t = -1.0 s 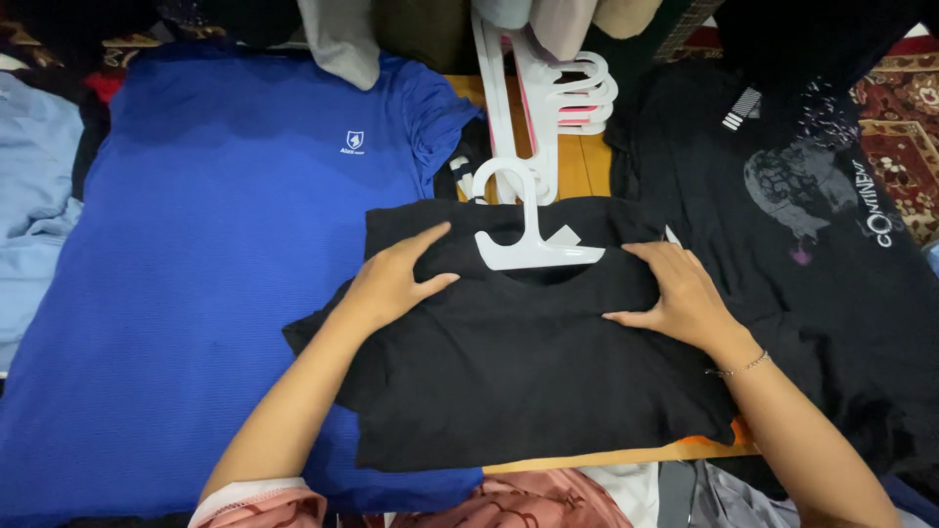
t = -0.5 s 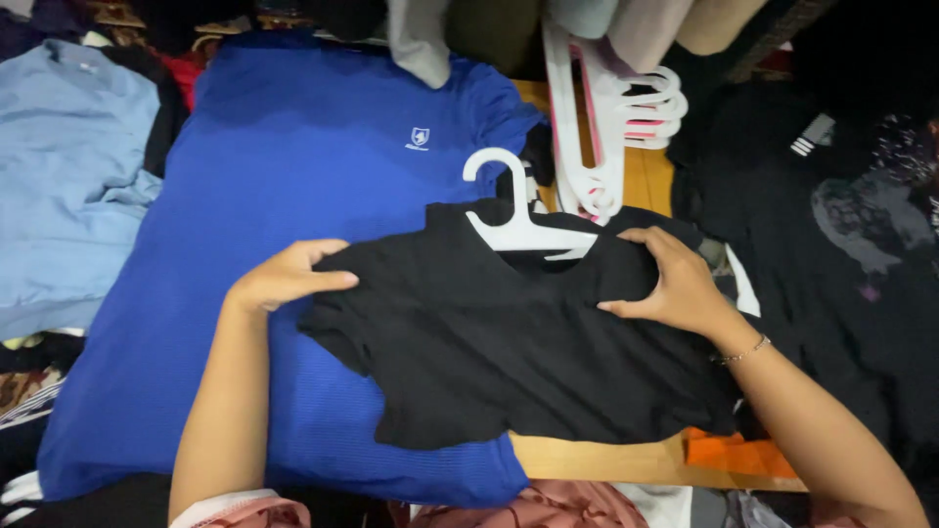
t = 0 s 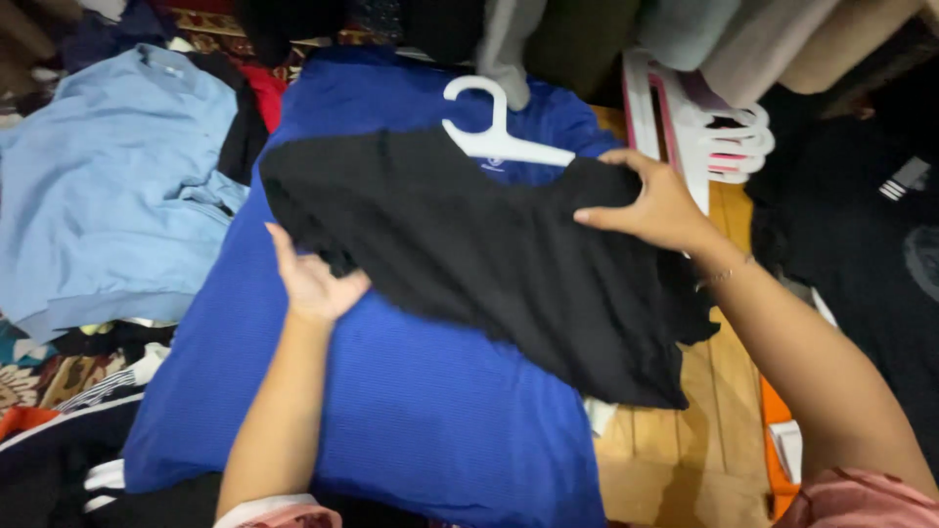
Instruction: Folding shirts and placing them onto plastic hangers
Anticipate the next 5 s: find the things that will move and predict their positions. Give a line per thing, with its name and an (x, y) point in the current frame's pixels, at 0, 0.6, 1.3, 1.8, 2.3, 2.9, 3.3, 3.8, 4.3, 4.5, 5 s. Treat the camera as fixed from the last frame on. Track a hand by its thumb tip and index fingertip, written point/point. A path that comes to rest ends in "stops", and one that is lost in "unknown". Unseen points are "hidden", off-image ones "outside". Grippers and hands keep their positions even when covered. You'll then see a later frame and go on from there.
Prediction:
black t-shirt: (491, 257) (447, 199) (399, 176) (402, 187) (400, 185) (389, 196) (401, 222) (391, 225) (393, 216) (399, 223) (390, 244)
white plastic hanger: (499, 142) (431, 84) hidden hidden hidden hidden hidden hidden hidden hidden hidden
black and white striped garment: (599, 415) (599, 415) (599, 415) (599, 415) (599, 415) (560, 344) (622, 317) stops
left hand: (264, 227)/(337, 202) (360, 229)/(382, 228) (237, 216)/(232, 185) (245, 235)/(227, 226) (256, 262)/(257, 276) (244, 246)/(234, 244) (220, 285)/(220, 290) (192, 274)/(204, 279) (179, 273)/(187, 276) (195, 284)/(192, 298) (179, 330)/(172, 344)
right hand: (582, 218)/(599, 160) (495, 128)/(513, 95) (489, 80)/(519, 54) (487, 93)/(517, 75) (481, 177)/(498, 184) (520, 301)/(527, 324) (531, 308)/(537, 323) (473, 293)/(461, 317) (522, 288)/(548, 277) (536, 330)/(539, 318) (543, 420)/(524, 370)

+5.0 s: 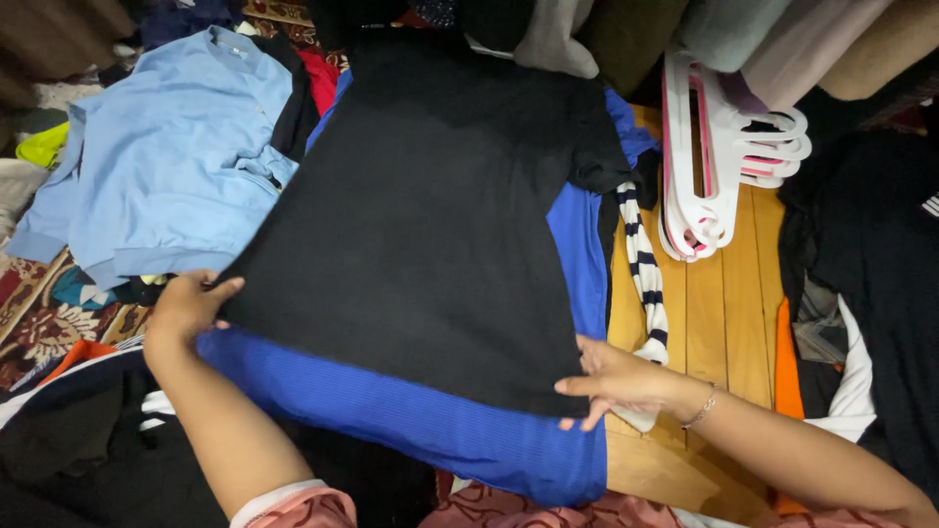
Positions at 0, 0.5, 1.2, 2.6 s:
black t-shirt: (433, 220) (428, 227) (439, 223) (439, 238)
left hand: (237, 286)/(229, 298) (455, 201)/(469, 180) (535, 281)/(544, 238) (337, 239)/(306, 217)
right hand: (565, 390)/(548, 348) (590, 184)/(592, 156) (643, 101)/(647, 78) (499, 301)/(491, 248)

